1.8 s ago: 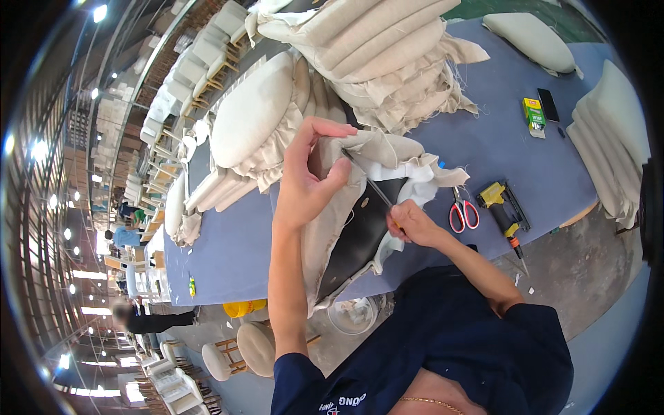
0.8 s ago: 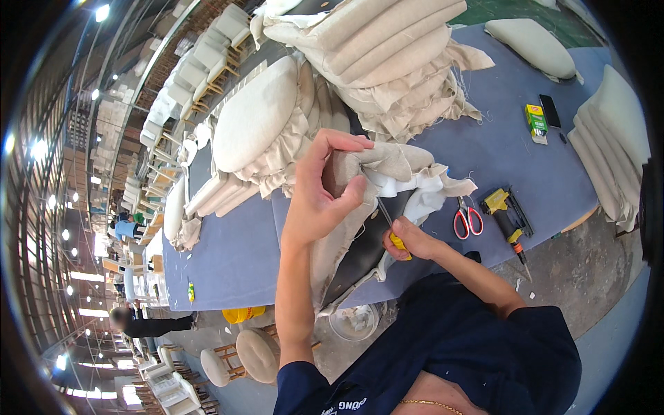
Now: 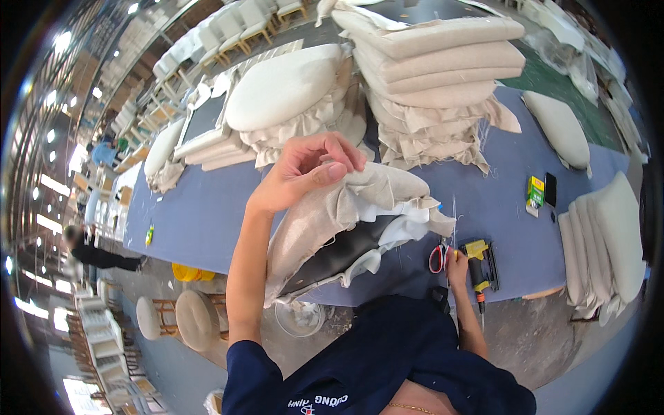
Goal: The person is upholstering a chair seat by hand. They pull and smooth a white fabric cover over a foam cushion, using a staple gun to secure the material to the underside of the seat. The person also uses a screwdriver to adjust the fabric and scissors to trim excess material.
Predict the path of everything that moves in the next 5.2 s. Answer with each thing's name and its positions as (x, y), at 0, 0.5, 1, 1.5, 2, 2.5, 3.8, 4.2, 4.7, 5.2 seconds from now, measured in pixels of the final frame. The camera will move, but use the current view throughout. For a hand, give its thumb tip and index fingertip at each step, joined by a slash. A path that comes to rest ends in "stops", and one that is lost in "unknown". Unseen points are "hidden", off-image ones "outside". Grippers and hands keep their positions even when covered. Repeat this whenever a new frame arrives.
fabric-covered chair seat with black underside: (348, 226) (342, 227) (355, 223) (342, 215) (343, 210) (349, 178) (341, 237) (311, 229) (309, 225) (355, 227)
left hand: (344, 174)/(346, 174) (367, 182)/(373, 185) (373, 178)/(380, 187) (349, 168)/(357, 175) (354, 159)/(358, 164) (339, 124)/(341, 129) (353, 257)/(331, 228) (321, 235)/(308, 228) (316, 240)/(303, 239) (328, 262)/(306, 214)
right hand: (451, 249)/(448, 257) (418, 234)/(411, 229) (369, 230)/(384, 253) (373, 204)/(380, 196) (364, 191)/(377, 194) (352, 153)/(366, 167) (361, 233)/(372, 227) (326, 224)/(341, 223) (316, 229)/(329, 227) (332, 285)/(348, 278)

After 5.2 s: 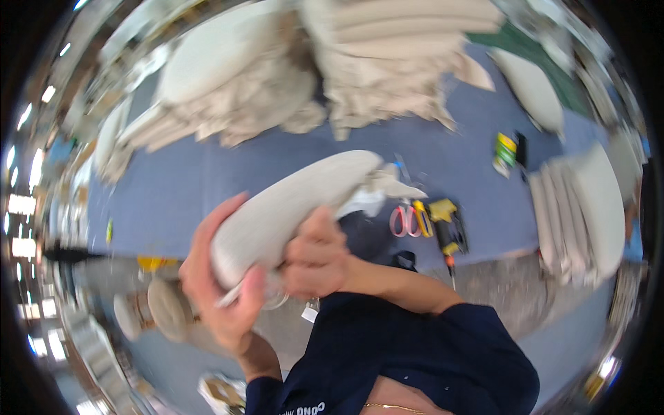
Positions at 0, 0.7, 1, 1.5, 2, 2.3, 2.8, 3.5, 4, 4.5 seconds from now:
fabric-covered chair seat with black underside: (296, 213) (254, 188) (223, 241) (256, 284) (269, 289) (270, 289) (283, 287) (266, 289) (215, 258) (216, 248)
small blue plastic piece: (399, 165) (399, 165) (399, 166) (399, 169) (377, 321) (376, 323) (379, 327) (383, 293) (419, 178) (419, 178)
left hand: (263, 267)/(231, 205) (180, 222)/(174, 187) (228, 260)/(204, 203) (299, 292)/(244, 239) (366, 324)/(313, 277) (374, 326)/(322, 279) (367, 328)/(315, 278) (341, 325)/(298, 266) (194, 249)/(175, 192) (193, 216)/(182, 166)
right hand: (278, 282)/(295, 273) (404, 173)/(396, 160) (408, 168)/(403, 162) (429, 138)/(422, 133) (330, 306)/(354, 307) (339, 305)/(365, 307) (337, 311)/(363, 310) (358, 247)/(385, 257) (435, 187)/(443, 178) (439, 225)/(459, 209)

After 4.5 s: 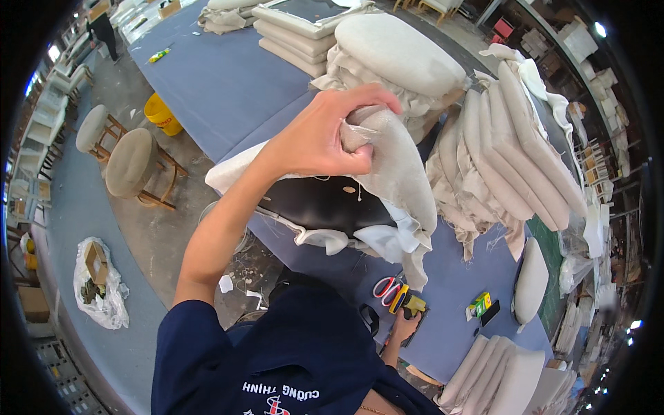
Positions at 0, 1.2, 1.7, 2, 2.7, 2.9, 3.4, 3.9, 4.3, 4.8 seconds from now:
fabric-covered chair seat with black underside: (337, 189) (370, 208) (379, 219) (352, 214) (351, 193) (352, 195) (271, 262) (263, 256) (254, 221) (292, 165)
yellow-handled screwdriver: (403, 290) (403, 290) (403, 290) (403, 290) (403, 290) (413, 288) (412, 290) (424, 281) (419, 290) (419, 290)
yellow and black staple gun: (411, 314) (475, 279) (486, 264) (473, 252) (430, 320) stops
left hand: (353, 150)/(390, 116) (449, 207)/(485, 182) (426, 185)/(465, 155) (415, 179)/(452, 148) (349, 170)/(387, 123) (327, 194)/(347, 127) (225, 252)/(226, 211) (182, 199)/(183, 186) (153, 182)/(151, 170) (239, 151)/(228, 139)
right hand: (399, 311)/(420, 313) (474, 281)/(492, 248) (459, 251)/(475, 240) (447, 256)/(461, 238) (425, 319)/(437, 315) (410, 308)/(420, 302) (403, 307)/(418, 298) (405, 304)/(415, 297) (409, 272)/(412, 268) (370, 251)/(375, 234)

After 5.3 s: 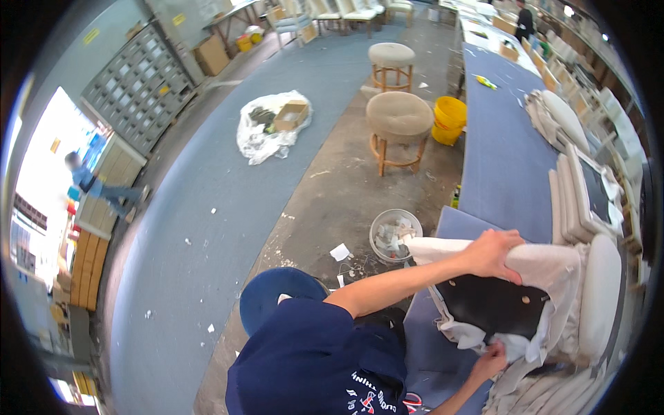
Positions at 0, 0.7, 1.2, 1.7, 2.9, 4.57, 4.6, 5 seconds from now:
fabric-covered chair seat with black underside: (498, 296) (496, 314) (496, 314) (496, 314) (498, 336) (505, 337) (506, 338) (510, 325)
white stuffing tuft: hidden (583, 263) (576, 304) (578, 315) (552, 328) hidden hidden hidden
left hand: (516, 286)/(519, 250) (585, 272)/(577, 277) (575, 298)/(576, 305) (574, 326)/(579, 313) (515, 360)/(548, 349) (564, 322)/(574, 328) (563, 328)/(574, 333) (563, 319)/(575, 322)
right hand: (492, 342)/(488, 342) (572, 279)/(578, 264) (576, 309)/(568, 308) (578, 324)/(568, 322) (590, 341)/(585, 330) (425, 368)/(426, 374) (425, 367)/(426, 374) (417, 393)/(423, 388)

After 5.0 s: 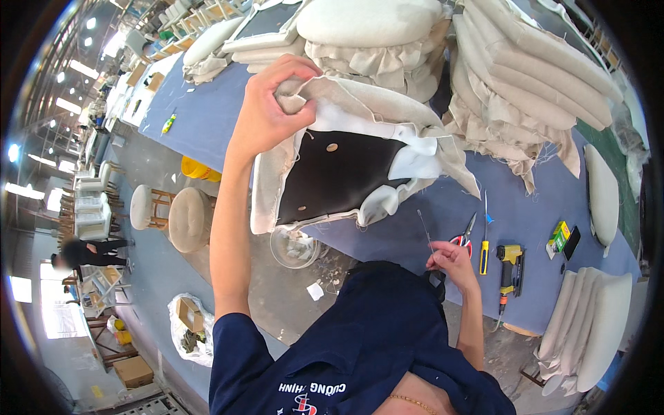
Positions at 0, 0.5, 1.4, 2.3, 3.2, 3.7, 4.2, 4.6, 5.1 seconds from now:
fabric-covered chair seat with black underside: (348, 156) (366, 167) (378, 174) (377, 177) (381, 229) (402, 251) (394, 248) (414, 250) (421, 248)
thin metal rod: (426, 232) (397, 147) (406, 186) hidden hidden hidden hidden hidden hidden
white stuffing tuft: hidden hidden hidden hidden (363, 199) (385, 249) (374, 232) (440, 254) (444, 261)
left hand: (309, 103)/(314, 80) (346, 115)/(350, 93) (355, 166)/(359, 157) (352, 203)/(366, 169) (378, 299)/(399, 221) (415, 339)/(429, 255) (416, 327)/(418, 236) (426, 352)/(470, 298) (439, 343)/(473, 304)
right hand: (435, 252)/(431, 244) (417, 167)/(424, 172) (394, 177)/(394, 178) (400, 196)/(405, 195) (412, 280)/(421, 265) (449, 326)/(463, 310) (455, 309)/(455, 289) (465, 332)/(482, 323) (464, 310)/(472, 314)

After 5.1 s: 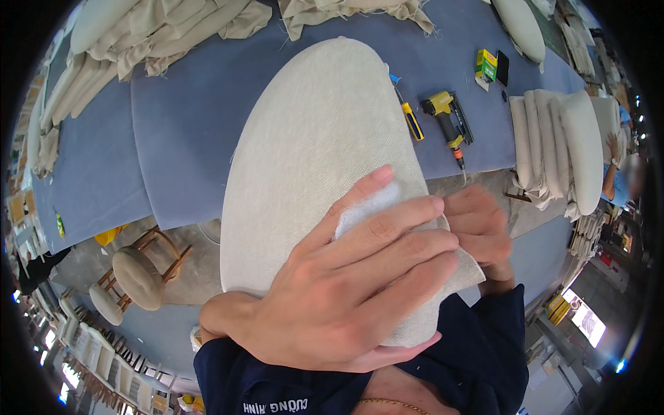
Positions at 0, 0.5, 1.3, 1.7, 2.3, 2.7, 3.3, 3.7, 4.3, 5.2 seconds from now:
fabric-covered chair seat with black underside: (327, 187) (328, 188) (314, 178) (318, 184) (329, 182) (329, 184) (323, 180) (326, 178) (319, 183) (156, 322)
white stuffing tuft: (367, 209) (365, 215) (332, 198) (335, 208) (343, 202) (344, 207) (345, 206) (345, 210) (344, 216) hidden
left hand: (423, 323)/(448, 267) (419, 322)/(441, 273) (405, 306)/(432, 264) (401, 309)/(431, 274) (406, 303)/(441, 266) (407, 303)/(440, 270) (406, 304)/(439, 265) (403, 301)/(441, 268) (405, 304)/(435, 271) (209, 328)/(116, 295)
right hand: (433, 242)/(446, 241) (438, 223)/(430, 230) (429, 214)/(433, 213) (440, 246)/(438, 220) (443, 248)/(439, 216) (434, 252)/(440, 220) (454, 217)/(432, 215) (419, 241)/(431, 217) (434, 236)/(427, 220) (352, 143)/(369, 133)

